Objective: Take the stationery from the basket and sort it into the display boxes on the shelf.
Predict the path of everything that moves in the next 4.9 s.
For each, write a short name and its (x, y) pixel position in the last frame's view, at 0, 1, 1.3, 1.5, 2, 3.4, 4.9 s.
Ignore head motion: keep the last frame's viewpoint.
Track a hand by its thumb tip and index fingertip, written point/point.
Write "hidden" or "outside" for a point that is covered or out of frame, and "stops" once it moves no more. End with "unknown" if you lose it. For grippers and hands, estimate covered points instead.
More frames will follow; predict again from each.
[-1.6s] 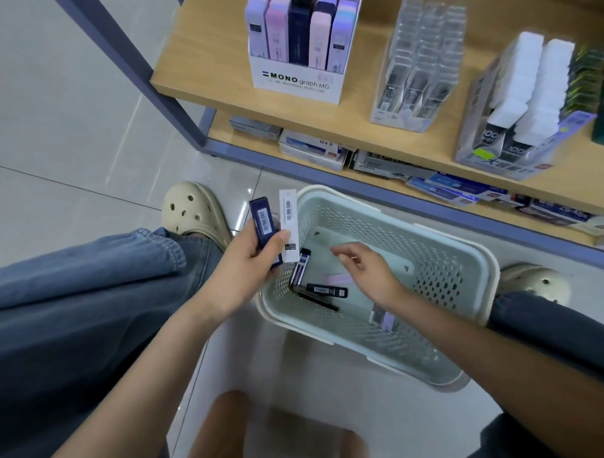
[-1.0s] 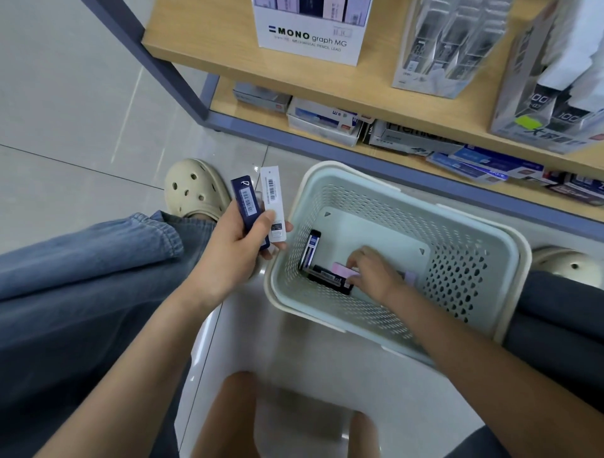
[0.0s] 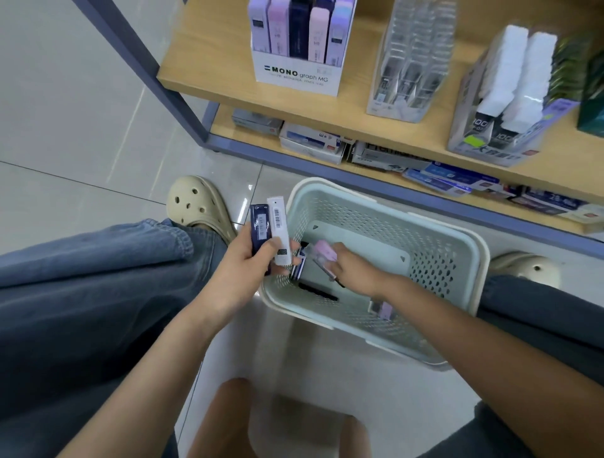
navy lead case: (261, 227) (319, 37) outside outside outside outside outside
pale grey lead case: (279, 229) (354, 35) outside outside outside outside outside
pink lead case: (325, 251) (477, 109) (478, 69) (478, 67) (450, 9) outside hidden
clear lead case: (319, 261) (414, 99) (429, 72) (425, 48) outside outside outside
black lead case: (331, 274) (472, 164) (485, 112) (472, 83) outside outside outside
left hand: (278, 235)/(287, 224) (413, 42)/(374, 76) (459, 12)/(434, 36) outside/(414, 17) outside outside outside
right hand: (321, 259)/(326, 251) (431, 104)/(399, 112) (449, 59)/(405, 59) (472, 38)/(425, 60) outside outside outside

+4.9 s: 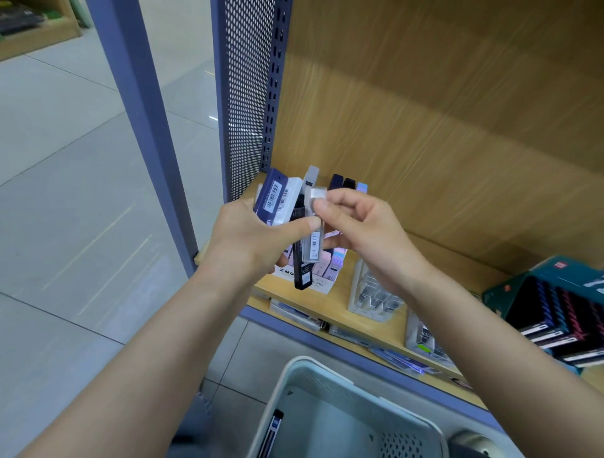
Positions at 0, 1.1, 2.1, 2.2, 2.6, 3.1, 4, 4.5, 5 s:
navy lead case: (272, 195) (295, 203) (312, 215) (311, 216) (316, 220) (313, 220) (262, 197) (251, 188) (261, 190)
pale grey lead case: (288, 200) (311, 208) (326, 221) (326, 221) (331, 226) (328, 225) (279, 199) (267, 189) (275, 191)
clear lead case: (313, 225) (387, 289) (383, 300) hidden hidden hidden hidden hidden hidden
black lead case: (302, 255) (320, 259) (338, 272) (339, 272) (351, 275) (363, 260) (336, 226) (309, 220) (307, 215)
left hand: (318, 212)/(298, 211) (335, 222)/(318, 223) (349, 234)/(331, 236) (349, 235)/(331, 236) (354, 241)/(338, 241) (343, 237)/(341, 238) (300, 198)/(283, 211) (285, 180)/(274, 199) (275, 187)/(278, 191)
right hand: (312, 205)/(306, 208) (387, 281)/(381, 274) (382, 294)/(383, 294) (373, 281)/(375, 283) (341, 276)/(344, 272) (361, 262)/(361, 256) (346, 219)/(339, 212) (312, 215)/(313, 208) (315, 202)/(314, 200)

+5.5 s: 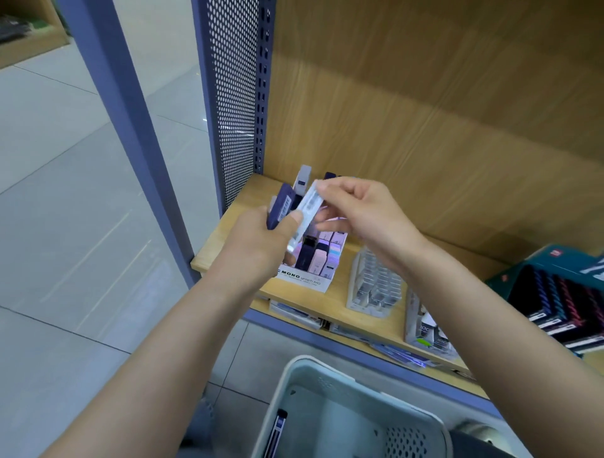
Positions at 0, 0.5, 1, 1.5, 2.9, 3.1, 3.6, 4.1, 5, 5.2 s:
navy lead case: (280, 207) (332, 231) (346, 226) (289, 181) (282, 181) (285, 182) (310, 201) (326, 171) (314, 182) (314, 182)
pale grey lead case: (306, 213) (388, 245) (381, 254) (327, 170) (302, 178) stops
clear lead case: hidden hidden hidden (280, 184) (267, 179) (272, 184) (280, 188) (271, 178) (277, 180) (292, 194)
left hand: (298, 204)/(303, 217) (356, 232)/(360, 251) (372, 227)/(366, 249) (291, 179)/(291, 190) (283, 175)/(279, 185) (288, 174)/(282, 187) (282, 182)/(286, 194) (270, 169)/(281, 184) (280, 172)/(294, 177) (297, 186)/(308, 184)
right hand: (316, 184)/(307, 193) (420, 235)/(415, 233) (380, 262)/(377, 260) (325, 169)/(331, 171) (310, 174)/(306, 176) (309, 157)/(304, 181) (317, 174)/(305, 186) (337, 160)/(332, 154) (314, 153)/(311, 155) (311, 148)/(299, 169)

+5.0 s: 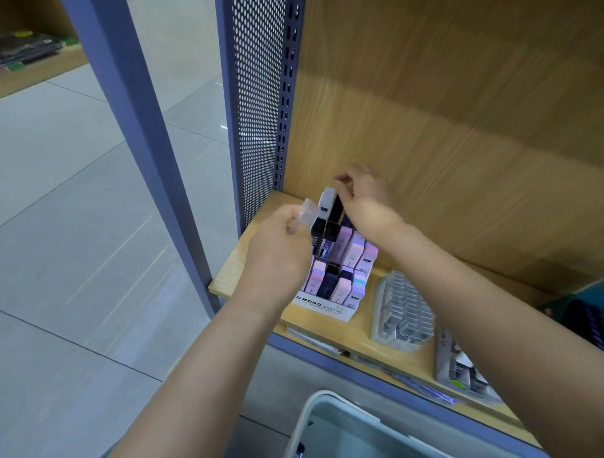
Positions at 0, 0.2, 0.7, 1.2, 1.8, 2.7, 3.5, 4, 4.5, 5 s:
clear lead case: (305, 215) (320, 231) (386, 280) (431, 323) (403, 328) hidden hidden hidden hidden hidden
black lead case with blue stripe: (299, 450) (299, 450) (299, 450) (299, 450) (299, 450) (299, 450) (299, 450) (299, 456) (340, 449) outside
left hand: (307, 206)/(324, 214) (325, 220)/(339, 221) (391, 279)/(393, 282) (398, 312)/(410, 304) (352, 295)/(372, 288) (315, 403)/(315, 376) (295, 454)/(298, 432) (295, 448)/(301, 425) (293, 449)/(294, 422) outside
right hand: (340, 177)/(337, 178) (340, 177)/(327, 199) (402, 282)/(402, 274) (444, 315)/(441, 302) (401, 322)/(390, 313) (375, 448)/(364, 438) outside (292, 450)/(290, 456) (329, 451)/(332, 452) outside

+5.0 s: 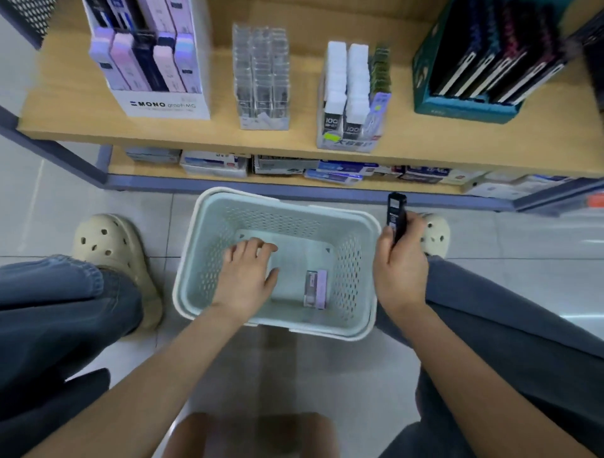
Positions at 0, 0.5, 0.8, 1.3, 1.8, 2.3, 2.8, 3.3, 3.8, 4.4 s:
black lead case with blue stripe: (396, 215) (432, 241) (424, 236) (410, 237) (408, 236) (422, 209) (313, 152) (152, 85) outside outside
black lead case with blue stripe: hidden hidden hidden (405, 251) (404, 249) (420, 223) (339, 173) (300, 124) outside outside
lavender lead case: (321, 289) (323, 281) (321, 272) (327, 278) (320, 268) (312, 240) (264, 163) (88, 51) outside outside
lavender lead case: hidden hidden (325, 287) (325, 286) (315, 270) (303, 245) (252, 165) (82, 60) outside outside
dark lead case with white cap: (310, 288) (311, 292) (312, 294) (308, 289) (302, 281) (295, 272) (257, 218) (91, 151) outside outside
left hand: (275, 266)/(270, 251) (333, 288)/(305, 268) (319, 277)/(315, 278) (323, 289)/(319, 274) (315, 274)/(314, 270) (316, 242)/(319, 244) (296, 139)/(293, 152) (159, 43)/(151, 58) outside outside
right hand: (386, 223)/(393, 214) (416, 250)/(417, 249) (405, 246)/(407, 245) (394, 246)/(398, 245) (392, 245)/(396, 243) (403, 216)/(408, 215) (318, 166)/(318, 165) (287, 91)/(276, 112) outside outside

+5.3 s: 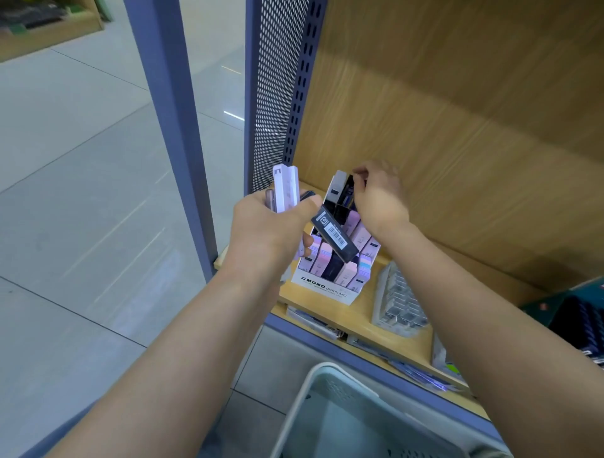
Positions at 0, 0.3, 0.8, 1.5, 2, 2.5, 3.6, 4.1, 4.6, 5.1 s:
black lead case with blue stripe: (331, 229) (330, 229) (379, 196) (356, 186) (351, 192) hidden (351, 191) stops
lavender lead case: (292, 191) (287, 194) (302, 195) (296, 187) (299, 189) (337, 237) (431, 272) (437, 303) (396, 252) (367, 199)
lavender lead case: (280, 189) (276, 191) (292, 194) (286, 186) (290, 190) (325, 234) (380, 257) (419, 260) (327, 236) (300, 212)
dark lead case with white cap: hidden hidden hidden hidden hidden (307, 273) (363, 298) (334, 286) (305, 274) (288, 256)
left hand: (318, 193)/(308, 196) (318, 190)/(308, 196) (328, 199)/(322, 201) (321, 191)/(313, 193) (325, 189)/(317, 195) (364, 213)/(361, 230) (407, 240)/(406, 256) (446, 268)/(431, 269) (341, 202)/(343, 224) (305, 180)/(302, 192)
right hand: (362, 171)/(357, 169) (329, 178)/(313, 203) (360, 196)/(352, 191) (351, 181)/(361, 169) (356, 185)/(355, 179) (346, 191)/(331, 211) (449, 291)/(452, 285) (426, 292)/(434, 275) (400, 239)/(407, 232) (374, 194)/(375, 187)

